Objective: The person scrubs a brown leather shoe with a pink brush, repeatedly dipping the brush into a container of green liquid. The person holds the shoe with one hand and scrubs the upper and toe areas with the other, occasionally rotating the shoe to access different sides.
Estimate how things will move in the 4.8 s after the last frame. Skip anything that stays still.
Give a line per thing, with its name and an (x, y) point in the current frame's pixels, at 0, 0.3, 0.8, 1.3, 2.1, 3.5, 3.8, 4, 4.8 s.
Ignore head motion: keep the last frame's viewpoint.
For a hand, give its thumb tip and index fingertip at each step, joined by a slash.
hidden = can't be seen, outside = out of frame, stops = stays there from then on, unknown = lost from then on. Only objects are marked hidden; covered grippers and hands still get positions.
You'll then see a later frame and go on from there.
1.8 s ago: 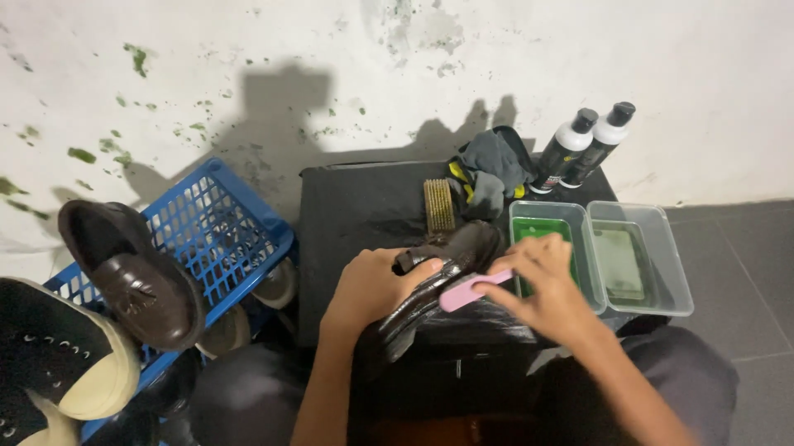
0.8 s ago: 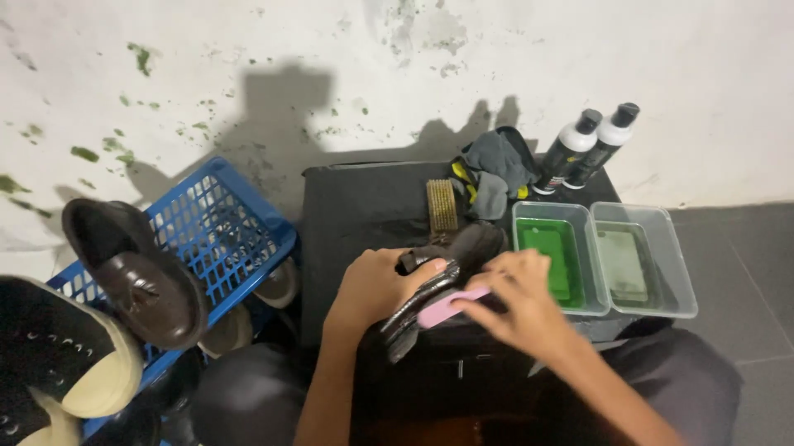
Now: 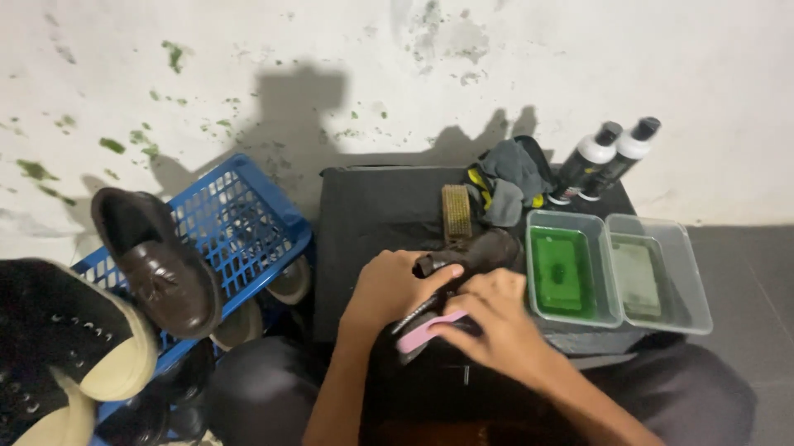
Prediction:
brown leather loafer: (453, 280) (451, 283) (450, 285) (451, 283) (453, 283) (453, 276) (428, 279) stops
pink brush: (429, 330) (463, 310) (450, 317) (450, 317) (476, 307) (482, 294) (501, 280) (481, 293) (440, 319)
left hand: (461, 271)/(434, 289) (458, 271)/(436, 291) (457, 271)/(441, 282) (458, 270)/(441, 279) (466, 272)/(435, 285) (461, 266)/(435, 281) (428, 255)/(413, 284) (429, 257)/(413, 284) (429, 255)/(424, 259)
right hand: (432, 332)/(449, 312) (468, 318)/(481, 295) (453, 323)/(466, 298) (453, 324)/(464, 299) (484, 306)/(497, 293) (486, 298)/(506, 288) (506, 279)/(519, 276) (486, 292)/(502, 289) (447, 323)/(467, 329)

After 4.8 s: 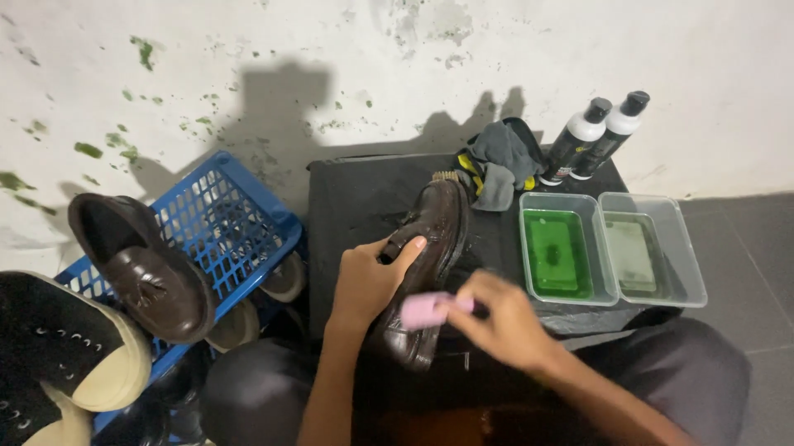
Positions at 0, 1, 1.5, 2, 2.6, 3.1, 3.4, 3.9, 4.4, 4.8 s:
pink brush: (437, 308) (451, 296) (431, 326) (454, 282) (430, 335) (438, 307) (432, 323) (437, 314) (439, 322) (624, 219)
right hand: (444, 311)/(464, 316) (464, 303)/(466, 313) (444, 326)/(458, 341) (467, 288)/(472, 299) (439, 337)/(444, 335) (451, 316)/(448, 309) (441, 330)/(445, 331) (449, 321)/(448, 317) (449, 329)/(450, 322) (629, 220)/(639, 231)

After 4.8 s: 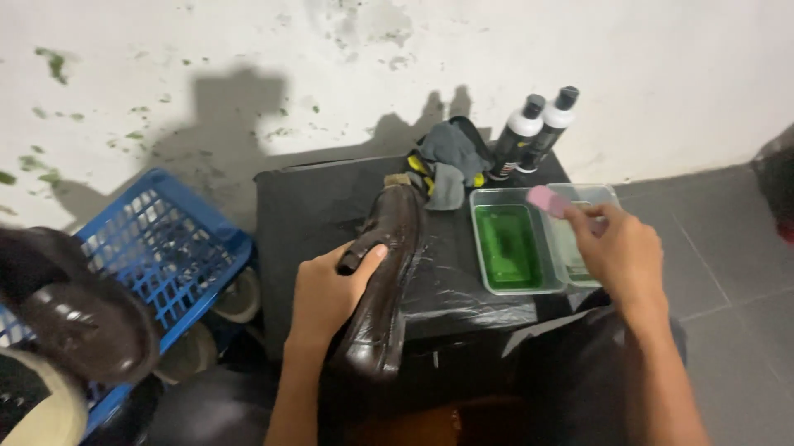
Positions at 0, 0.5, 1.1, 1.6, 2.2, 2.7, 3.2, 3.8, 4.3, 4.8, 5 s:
brown leather loafer: (381, 279) (386, 275) (390, 275) (380, 277) (353, 263) (356, 265) (356, 264) (358, 264) stops
pink brush: (562, 208) (588, 217) (583, 226) (569, 209) (492, 265) (389, 333) (381, 328) (378, 353) (386, 325) (397, 308) (389, 323)
left hand: (381, 252)/(377, 261) (384, 249)/(382, 257) (388, 248)/(380, 247) (376, 251)/(355, 287) (339, 229)/(321, 278) (352, 234)/(338, 245) (359, 233)/(337, 235) (361, 234)/(336, 235) (362, 234)/(339, 237) stops
right hand: (566, 209)/(577, 219) (595, 218)/(607, 234) (591, 226)/(600, 241) (583, 204)/(576, 237) (501, 259)/(498, 280) (394, 328)/(403, 325) (391, 323)/(400, 319) (387, 345)/(392, 335) (398, 318)/(403, 307) (408, 307)/(412, 296) (399, 312)/(400, 303)

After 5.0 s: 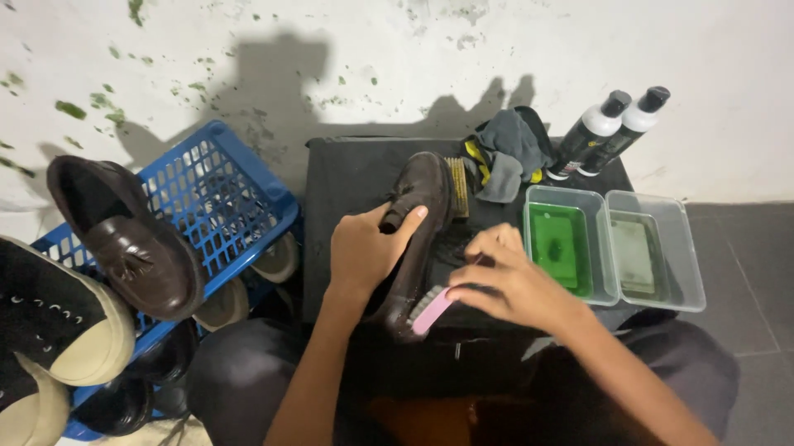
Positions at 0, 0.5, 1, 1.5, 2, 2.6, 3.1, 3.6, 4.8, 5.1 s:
pink brush: (439, 305) (431, 314) (446, 277) (440, 266) (415, 315) (434, 278) (441, 273) (418, 321) (426, 285) (415, 310)
left hand: (425, 213)/(400, 214) (432, 214)/(399, 205) (431, 217)/(404, 207) (433, 218)/(405, 211) (426, 214)/(406, 229) (426, 214)/(410, 231) (416, 211)/(402, 232) (416, 211)/(388, 247) (418, 215)/(402, 235) (419, 210)/(401, 241)
right hand: (451, 295)/(452, 287) (440, 308)/(437, 294) (456, 272)/(451, 261) (453, 264)/(455, 255) (426, 316)/(432, 315) (449, 283)/(446, 277) (455, 282)/(456, 289) (426, 326)/(449, 332) (436, 293)/(445, 302) (423, 312)/(446, 318)

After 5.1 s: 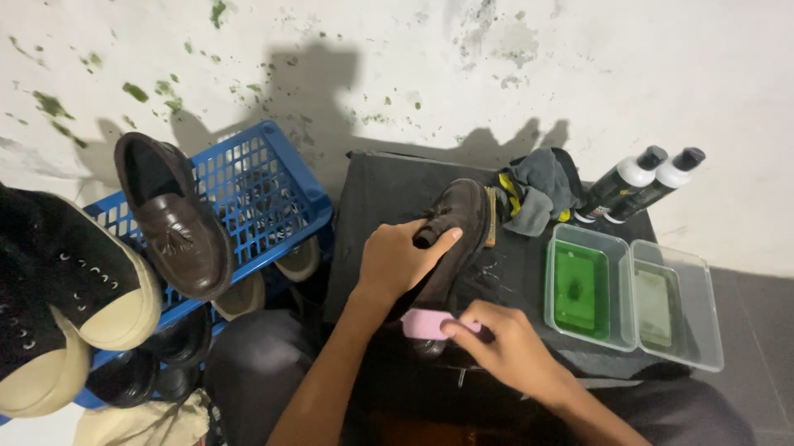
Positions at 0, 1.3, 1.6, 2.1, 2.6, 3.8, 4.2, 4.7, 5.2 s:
pink brush: (439, 326) (475, 270) (436, 339) (460, 323) (454, 337) (477, 314) (473, 322) (482, 305) (473, 326)
left hand: (458, 231)/(433, 258) (452, 231)/(430, 255) (456, 232)/(427, 260) (458, 235)/(432, 255) (458, 235)/(431, 228) (454, 234)/(424, 258) (455, 235)/(431, 256) (459, 236)/(434, 228) (457, 235)/(432, 227)
right hand: (447, 329)/(468, 338) (482, 281)/(486, 293) (443, 344)/(459, 343) (469, 326)/(478, 309) (462, 340)/(471, 329) (482, 319)/(494, 321) (479, 322)/(495, 325) (489, 307)/(505, 314) (480, 328)/(496, 330)

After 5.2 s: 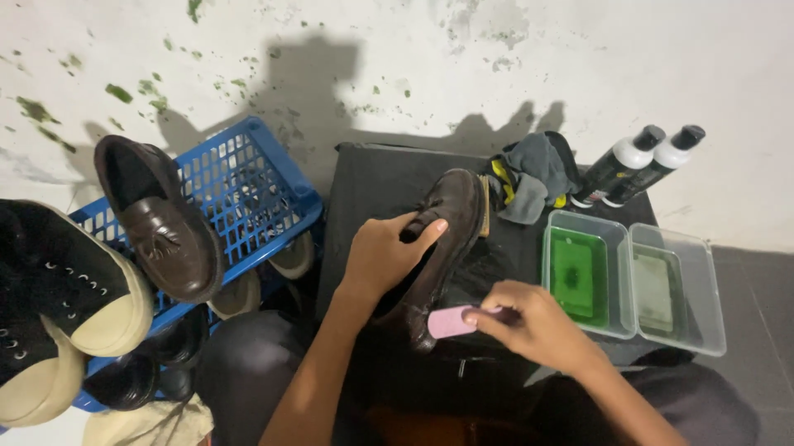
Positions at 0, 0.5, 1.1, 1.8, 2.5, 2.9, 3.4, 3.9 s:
pink brush: (464, 320) (480, 279) (477, 285) (490, 264) (467, 305) (458, 316) (425, 348) (455, 301)
left hand: (444, 227)/(420, 219) (450, 230)/(421, 220) (446, 228)/(420, 220) (444, 228)/(421, 219) (443, 227)/(415, 254) (443, 226)/(414, 254) (446, 228)/(415, 254) (449, 232)/(418, 223)
right hand: (471, 322)/(488, 323) (487, 284)/(502, 294) (480, 289)/(494, 294) (494, 268)/(508, 276) (471, 309)/(485, 308) (465, 320)/(466, 306) (429, 355)/(447, 340) (461, 303)/(475, 300)

